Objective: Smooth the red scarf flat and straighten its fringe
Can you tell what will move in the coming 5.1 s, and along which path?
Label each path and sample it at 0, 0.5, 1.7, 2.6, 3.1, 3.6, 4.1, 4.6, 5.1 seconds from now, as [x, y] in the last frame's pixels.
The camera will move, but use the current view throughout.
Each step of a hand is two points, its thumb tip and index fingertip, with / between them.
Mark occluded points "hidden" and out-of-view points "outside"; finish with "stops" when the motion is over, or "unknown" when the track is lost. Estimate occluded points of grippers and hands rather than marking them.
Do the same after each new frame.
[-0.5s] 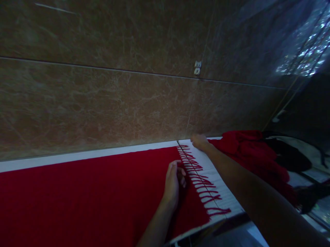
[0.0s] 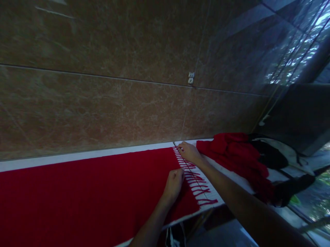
red fringed scarf: [88, 196] [15, 229] [63, 215] [60, 218] [60, 218] [55, 219] [61, 217] stops
left hand: [184, 167]/[180, 181] [163, 176]/[162, 183] [108, 167]/[109, 157] stops
right hand: [179, 149]/[177, 150] [171, 160]/[167, 158] [114, 212]/[119, 189] [118, 209]/[115, 195] [118, 209]/[114, 193] [119, 205]/[119, 196] [119, 206]/[119, 199] [120, 205]/[119, 189] [121, 204]/[120, 194]

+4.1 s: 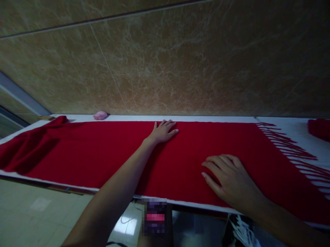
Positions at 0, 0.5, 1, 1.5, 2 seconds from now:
right hand: [206, 171]/[201, 165] [206, 171]/[200, 155] [206, 170]/[201, 160] [203, 172]/[197, 156] [205, 180]/[203, 154]

